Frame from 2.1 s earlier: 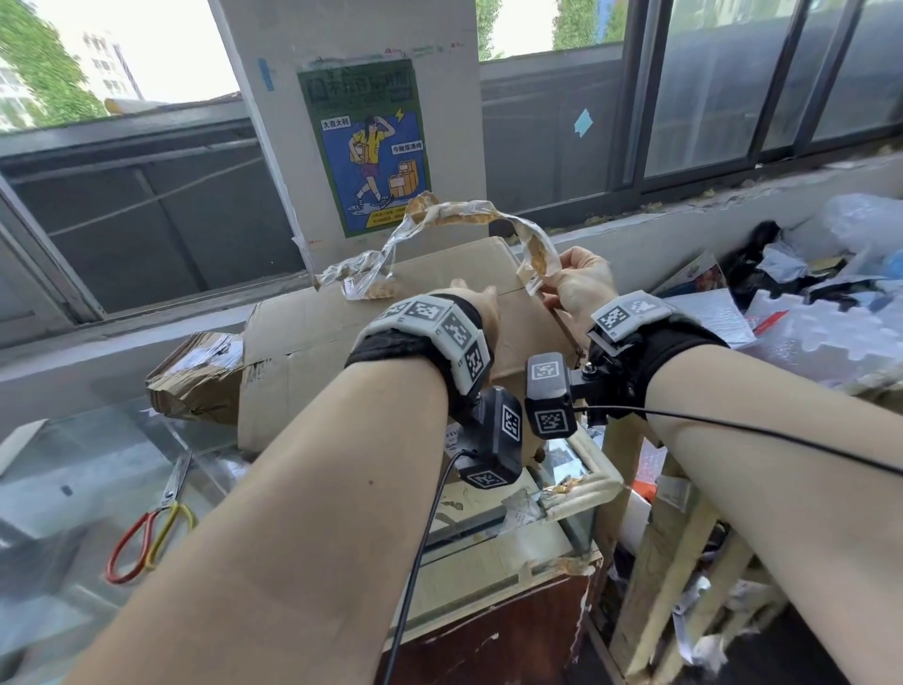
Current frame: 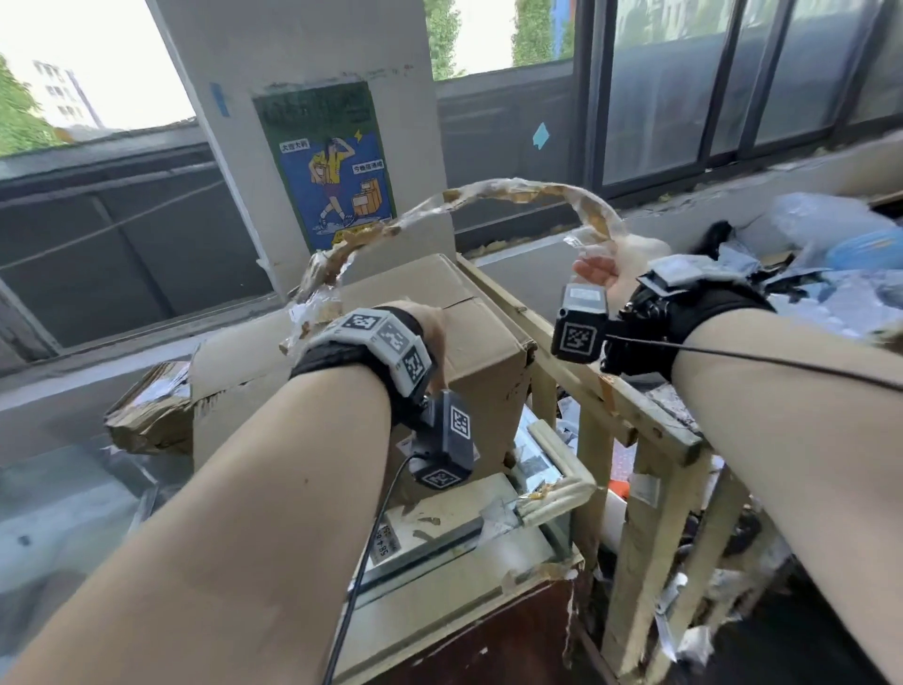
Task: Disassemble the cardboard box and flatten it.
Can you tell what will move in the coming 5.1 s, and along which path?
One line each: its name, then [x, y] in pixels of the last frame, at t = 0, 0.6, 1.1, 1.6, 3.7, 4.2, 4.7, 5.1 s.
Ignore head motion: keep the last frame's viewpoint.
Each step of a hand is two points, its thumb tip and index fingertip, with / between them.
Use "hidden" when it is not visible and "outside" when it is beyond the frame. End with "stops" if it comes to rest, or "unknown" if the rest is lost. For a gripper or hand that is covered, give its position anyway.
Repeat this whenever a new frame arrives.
brown cardboard box: [381, 353] [378, 360] [350, 370] [352, 356] [390, 373] [372, 376] [367, 375] [359, 382]
long crumpled packing tape strip: [444, 201] [382, 199] [350, 214] [298, 241] [311, 260] stops
left hand: [438, 391]/[430, 353] [436, 406]/[392, 326] [438, 378]/[394, 260] [430, 406]/[391, 291] [354, 426]/[307, 306] [296, 384]/[276, 309] [307, 314]/[294, 315] [292, 316]/[262, 290]
right hand: [577, 225]/[578, 224] [500, 269]/[495, 272] [479, 232]/[488, 239] [441, 241]/[441, 256] unknown

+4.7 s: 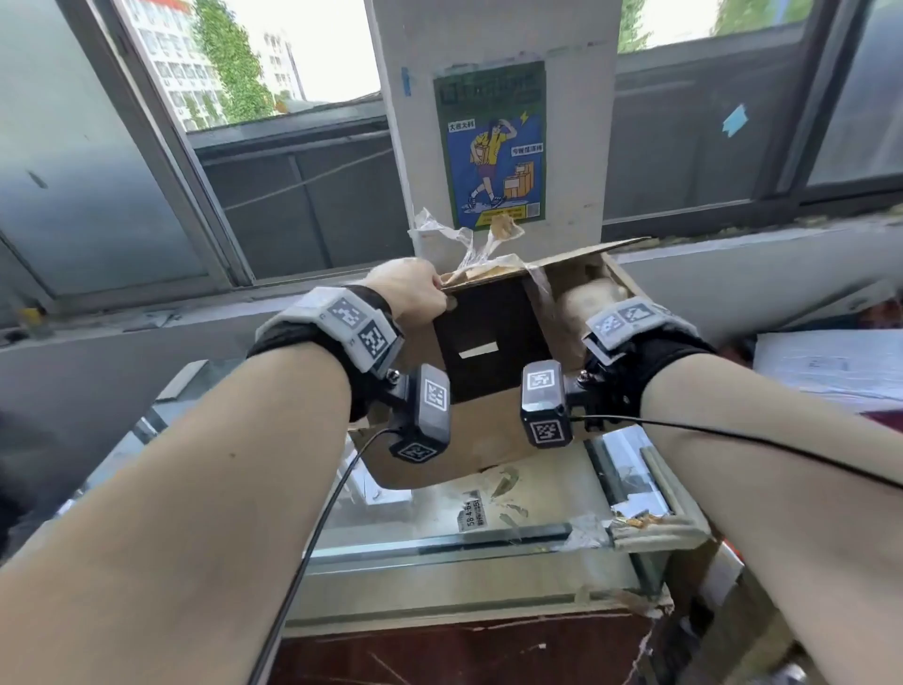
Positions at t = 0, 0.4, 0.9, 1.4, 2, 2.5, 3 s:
brown cardboard box: [487, 360] [479, 366] [467, 362] [480, 356] [496, 352] [513, 364] [529, 351]
long crumpled packing tape strip: [483, 251] [483, 251] [483, 251] [483, 251] [483, 251] [483, 251] [468, 269]
left hand: [447, 296]/[435, 294] [434, 295]/[413, 267] [420, 303]/[410, 306] [428, 296]/[430, 294] [448, 297]/[451, 287] [460, 330]/[456, 312] [509, 318]/[483, 314]
right hand: [553, 295]/[583, 278] [535, 314]/[600, 273] [532, 305]/[578, 260] [588, 295]/[594, 290] [630, 294]/[631, 286] [498, 342]/[509, 339] [440, 394]/[454, 357]

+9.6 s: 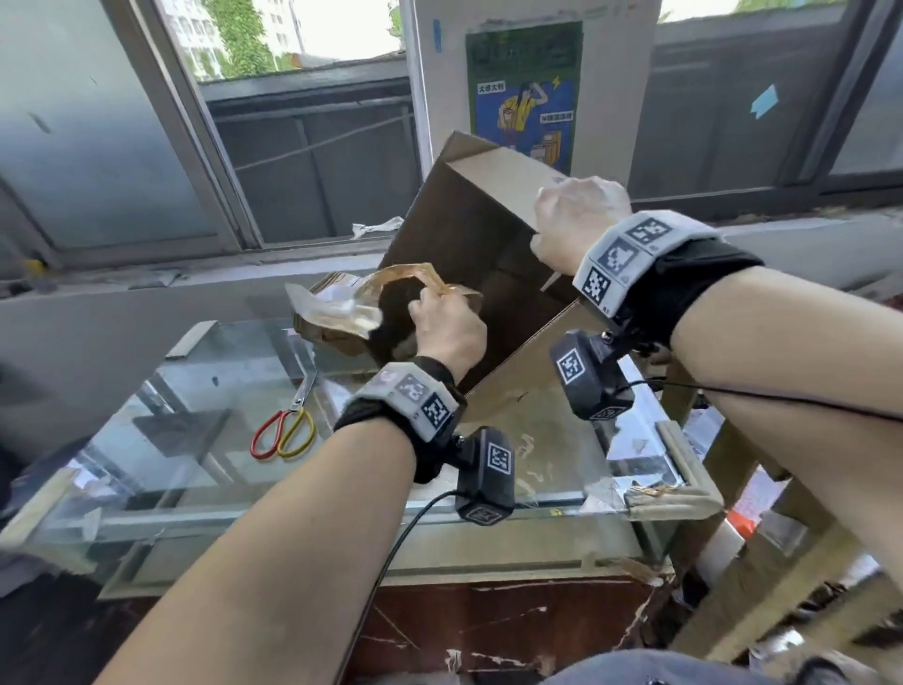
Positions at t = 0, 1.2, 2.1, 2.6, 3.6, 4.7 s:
brown cardboard box: [494, 275] [459, 279] [470, 270] [469, 271] [456, 272] [546, 254]
left hand: [454, 312]/[452, 309] [516, 328]/[507, 325] [467, 280]/[469, 290] [473, 305]/[453, 307] [415, 319]/[417, 280] [424, 277]/[429, 280]
right hand: [538, 229]/[547, 229] [486, 249]/[499, 238] [474, 304]/[467, 247] [466, 302]/[468, 301] [527, 292]/[511, 292] [664, 237]/[669, 203]

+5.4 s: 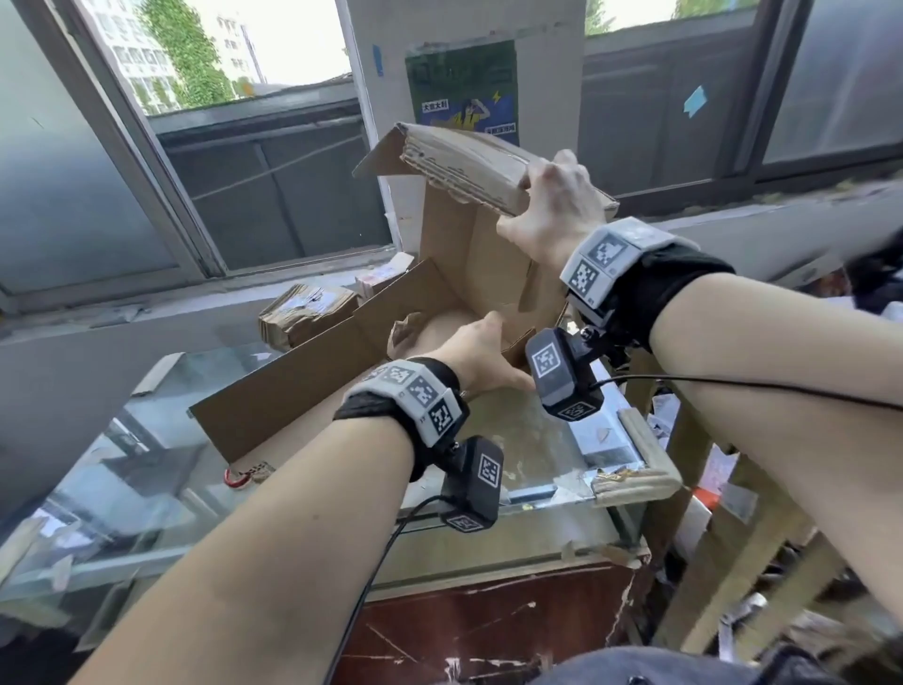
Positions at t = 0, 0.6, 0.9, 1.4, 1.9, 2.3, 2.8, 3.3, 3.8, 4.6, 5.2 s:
brown cardboard box: [459, 290] [471, 282] [465, 290] [448, 299] [459, 302] [458, 298] [443, 296] [439, 298] [438, 293] [435, 290] [447, 288]
short clear packing tape strip: hidden [510, 199] [510, 199] [510, 199] [510, 199] [510, 199] [510, 199] [407, 219] [418, 215] [422, 195] [442, 197]
left hand: [535, 374]/[505, 326] [476, 249]/[469, 263] [437, 254]/[432, 258] [457, 259]/[348, 268] [467, 306]/[452, 226] [463, 307]/[454, 226] [452, 330]/[435, 240] [441, 321]/[426, 240] [459, 335]/[437, 238] [486, 299]/[455, 223] [500, 293]/[462, 234]
right hand: [505, 214]/[526, 189] [566, 208]/[580, 183] [503, 271]/[540, 199] [514, 250]/[531, 225] [507, 242]/[512, 244] [480, 240]/[490, 232] [473, 229]/[472, 226] [439, 257]/[444, 239] [465, 221]/[470, 233] [459, 225]/[448, 241] [468, 221]/[484, 224]

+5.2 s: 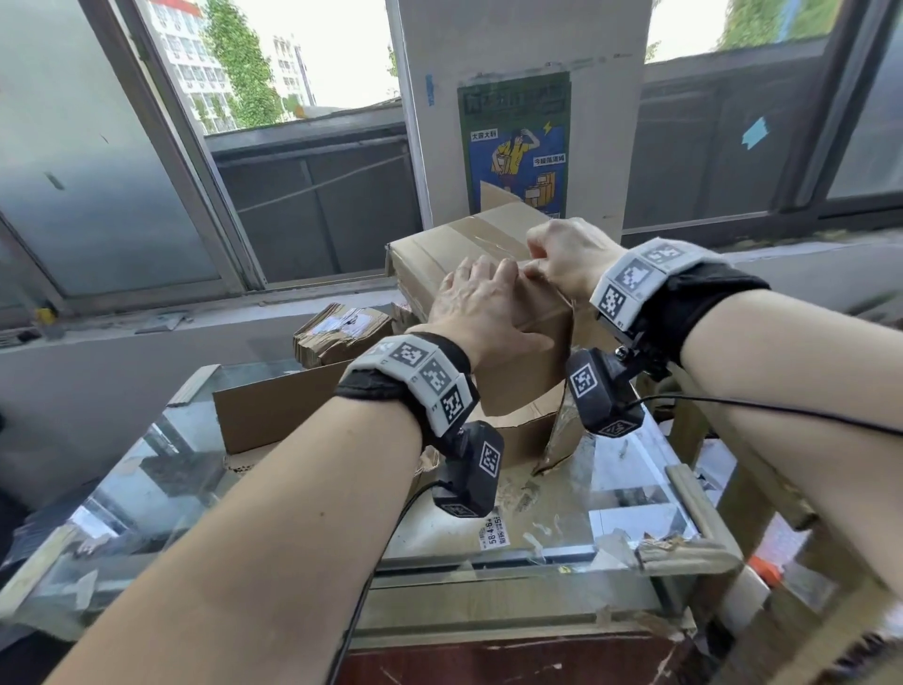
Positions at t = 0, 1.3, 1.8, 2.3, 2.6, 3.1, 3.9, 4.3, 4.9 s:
short clear packing tape strip: [511, 256] [505, 279] [524, 285] [522, 278] [520, 291] [500, 274] [503, 272] [472, 262] [481, 258]
left hand: [551, 342]/[513, 274] [522, 355]/[518, 284] [543, 359]/[545, 292] [539, 364]/[539, 293] [530, 361]/[505, 286] [532, 355]/[503, 293] [528, 363]/[516, 284] [529, 382]/[485, 268] [517, 377]/[503, 271]
right hand: [521, 263]/[538, 267] [525, 267]/[534, 280] [536, 271]/[557, 286] [537, 268]/[545, 287] [520, 265]/[540, 281] [514, 263]/[521, 272] [499, 256]/[518, 269] [501, 253]/[503, 273] [502, 252]/[512, 263]

